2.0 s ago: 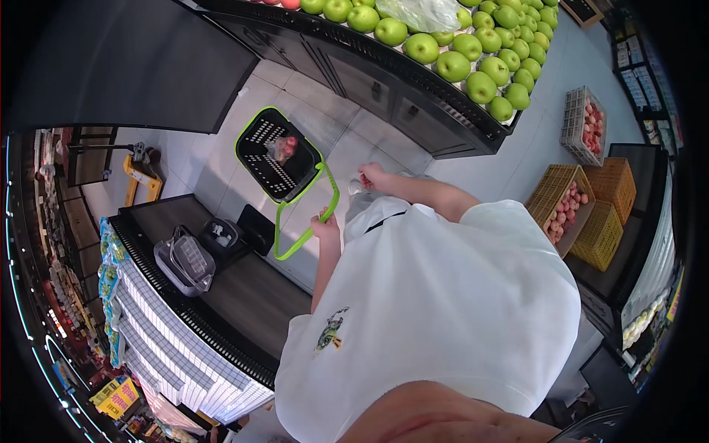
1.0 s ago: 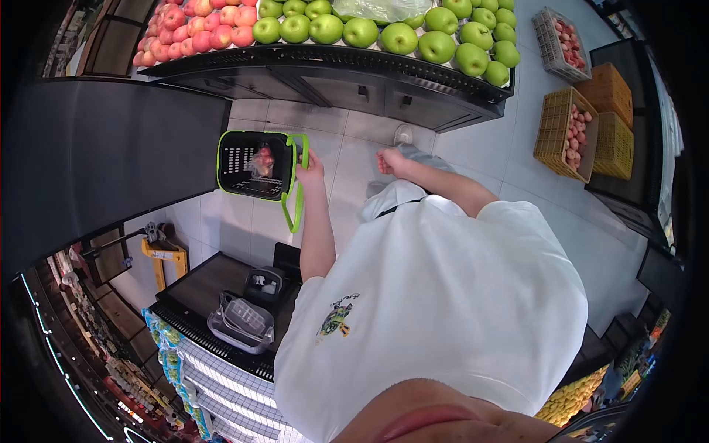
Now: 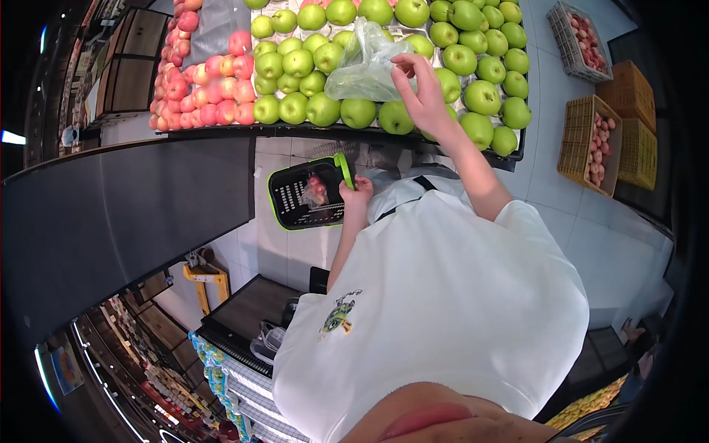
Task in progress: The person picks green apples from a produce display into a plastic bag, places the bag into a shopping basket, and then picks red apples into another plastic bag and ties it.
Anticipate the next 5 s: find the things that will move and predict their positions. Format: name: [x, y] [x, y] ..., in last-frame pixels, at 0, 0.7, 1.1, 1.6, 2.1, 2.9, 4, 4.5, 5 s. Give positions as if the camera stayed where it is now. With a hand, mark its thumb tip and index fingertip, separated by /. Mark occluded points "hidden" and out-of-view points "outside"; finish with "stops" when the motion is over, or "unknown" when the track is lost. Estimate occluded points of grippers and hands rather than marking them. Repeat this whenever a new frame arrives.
black shopping basket with green handle: [309, 194] [230, 169] stops
clear plastic produce bag: [369, 64] [378, 81] [384, 90] [400, 107] [394, 107] [398, 116] stops
left hand: [340, 180]/[352, 177] [310, 115]/[320, 112] [366, 95]/[358, 77] [373, 92]/[367, 77] [336, 86]/[335, 74] [355, 94]/[353, 78] [331, 80]/[350, 74] [363, 96]/[349, 72] [355, 94]/[349, 81]
right hand: [392, 76]/[394, 63] [420, 78]/[421, 63] [414, 90]/[428, 56] [400, 94]/[429, 62] [425, 102]/[431, 70] [424, 99]/[433, 90] [421, 100]/[428, 80] [417, 97]/[429, 82] [423, 102]/[434, 87]

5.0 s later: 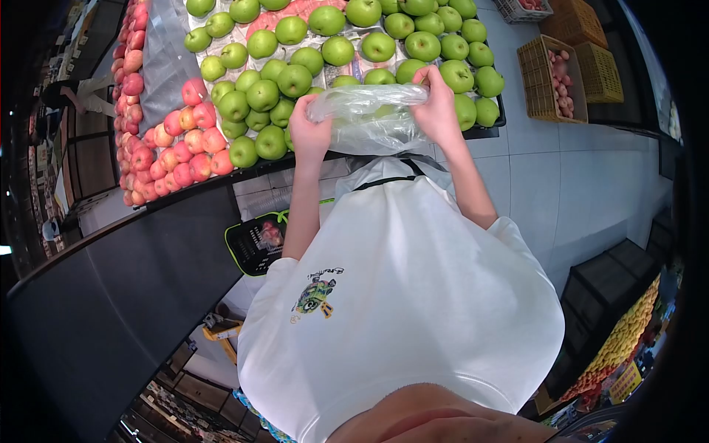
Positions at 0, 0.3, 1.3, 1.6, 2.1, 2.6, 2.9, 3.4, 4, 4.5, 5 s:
clear plastic produce bag: [371, 117] [362, 111] [369, 99] [362, 97] [358, 102] [365, 104] [364, 101] [367, 102] [363, 98] [365, 109] [347, 99]
left hand: [336, 111]/[326, 99] [309, 111]/[300, 100] [345, 107]/[318, 75] [347, 105]/[320, 86] [343, 109]/[337, 90] [339, 112]/[321, 68] [336, 113]/[344, 82] [358, 121]/[358, 108] [346, 113]/[341, 79] [356, 119]/[349, 110] [328, 87]/[326, 70]
right hand: [409, 100]/[417, 82] [419, 95]/[420, 80] [399, 106]/[394, 95] [395, 111]/[391, 99] [392, 101]/[389, 92] [400, 113]/[397, 105] [403, 106]/[400, 98] [392, 100]/[389, 98] [393, 96]/[381, 76] [397, 106]/[386, 95] [356, 123]/[333, 103]

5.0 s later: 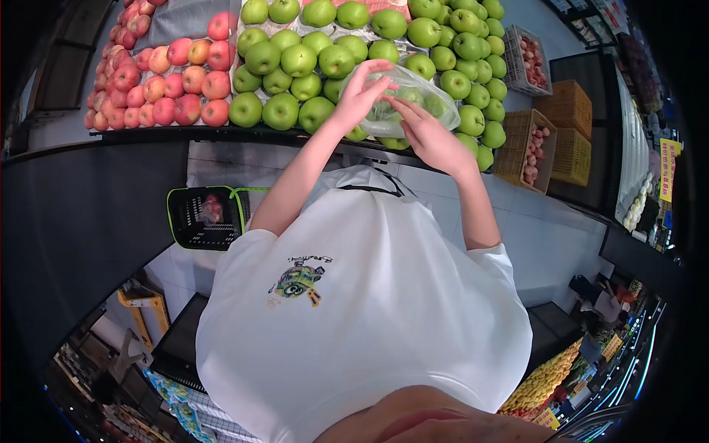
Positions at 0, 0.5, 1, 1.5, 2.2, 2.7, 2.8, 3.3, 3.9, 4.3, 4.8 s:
clear plastic produce bag: [404, 102] [399, 106] [393, 105] [398, 94] [398, 94] [395, 113] [402, 113] [405, 109] [400, 113] [401, 116] [436, 121]
green apple: [337, 61] [337, 61] [335, 62] [335, 87] [372, 127] [441, 109] [422, 110] [404, 103] [403, 118] [415, 118] [415, 118]
green apple: [298, 60] [298, 60] [298, 60] [298, 60] [298, 60] [298, 60] [298, 60] [298, 60] [298, 59] [324, 59] [401, 96]
left hand: [389, 83]/[390, 68] [365, 80]/[378, 76] [345, 78]/[339, 46] [347, 119]/[322, 60] [355, 149]/[346, 95] [370, 98]/[360, 75] [367, 96]/[365, 80] [371, 90]/[368, 76] [320, 72]/[293, 47] [335, 76]/[322, 46] [375, 103]/[404, 93]
right hand: [404, 127]/[392, 100] [432, 107]/[448, 87] [434, 108]/[436, 96] [357, 108]/[372, 76] [406, 133]/[374, 112] [435, 118]/[444, 95] [410, 119]/[426, 94] [384, 115]/[405, 77] [385, 118]/[398, 78] [386, 123]/[395, 89] [424, 141]/[412, 121]

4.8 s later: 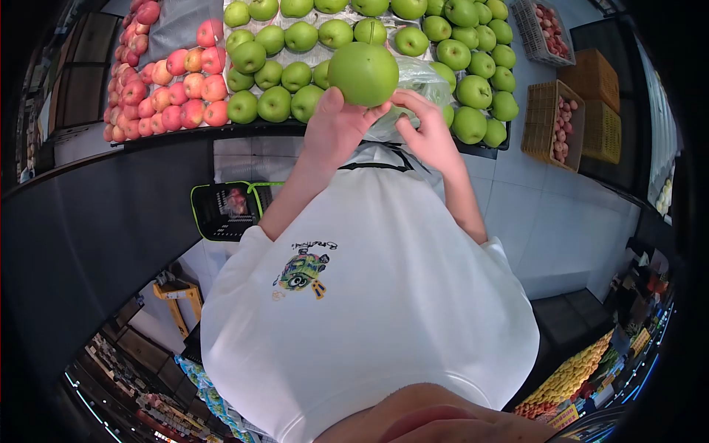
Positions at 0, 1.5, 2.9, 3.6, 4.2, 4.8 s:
clear plastic produce bag: [414, 94] [378, 87] [400, 96] [399, 94] [441, 86] [441, 86]
green apple: [363, 73] [395, 75] [416, 88] [424, 85] [424, 85] hidden
green apple: [248, 56] [248, 56] [249, 57] [290, 57] [382, 98] [390, 85]
left hand: [322, 86]/[364, 69] [373, 42]/[368, 34] [292, 48]/[268, 38] [316, 65]/[268, 36] [402, 133]/[365, 68] [352, 65]/[403, 78]
right hand: [403, 118]/[387, 98] [391, 89]/[402, 64] [410, 98]/[439, 73] [434, 95]/[453, 79] [430, 109]/[410, 69] [403, 108]/[425, 71]

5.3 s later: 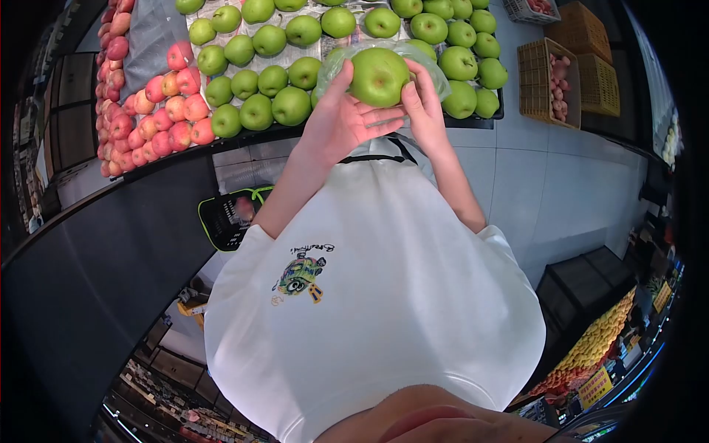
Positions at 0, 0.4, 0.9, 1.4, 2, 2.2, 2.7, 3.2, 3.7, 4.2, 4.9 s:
clear plastic produce bag: [388, 72] [388, 72] [360, 83] [362, 82] [356, 62] [361, 63] [361, 66] [358, 62] [360, 60] [361, 61] [343, 66]
green apple: [378, 78] [409, 82] [394, 81] [357, 55] [353, 48] [356, 47] [358, 42] [348, 55] [358, 49] [359, 47] [342, 48]
left hand: [342, 63]/[388, 80] [378, 92]/[365, 74] [322, 46]/[317, 37] [330, 33]/[332, 23] [295, 10]/[301, 4] [297, 15]/[299, 6] [328, 14]/[325, 10] [308, 2]/[309, 3] [316, 11]/[315, 3] [341, 51]/[326, 27] [297, 35]/[289, 17]
right hand: [400, 85]/[398, 61] [434, 84]/[415, 64] [410, 94]/[410, 53] [366, 72]/[349, 38] [374, 59]/[344, 44] [378, 62]/[349, 48] [372, 61]/[357, 36] [370, 68]/[338, 53] [376, 55]/[342, 40] [366, 57]/[340, 32] [363, 51]/[334, 31]

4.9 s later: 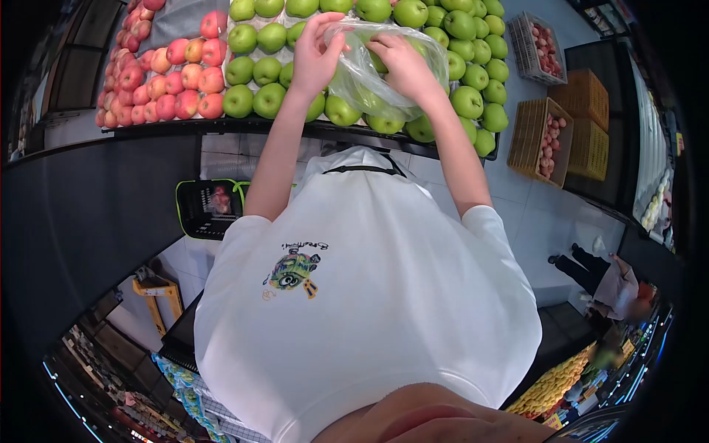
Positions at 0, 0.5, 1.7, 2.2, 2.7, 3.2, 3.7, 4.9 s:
clear plastic produce bag: [387, 71] [391, 68] [383, 81] [384, 78] [383, 69] [388, 74] [392, 82] [366, 79]
green apple: hidden hidden hidden hidden hidden hidden [466, 21] [437, 37]
left hand: [344, 35]/[343, 17] [360, 44]/[359, 28] [343, 117]/[341, 108] [318, 125]/[303, 106] [344, 108]/[330, 84] [338, 96]/[338, 93] [352, 102]/[350, 101] [322, 77]/[311, 70]
right hand: [391, 69]/[372, 43] [398, 66]/[376, 49] [397, 81]/[396, 71] [416, 65]/[417, 55] [340, 74]/[351, 59] [362, 76]/[359, 70] [453, 30]/[473, 5] [467, 39]/[424, 19]

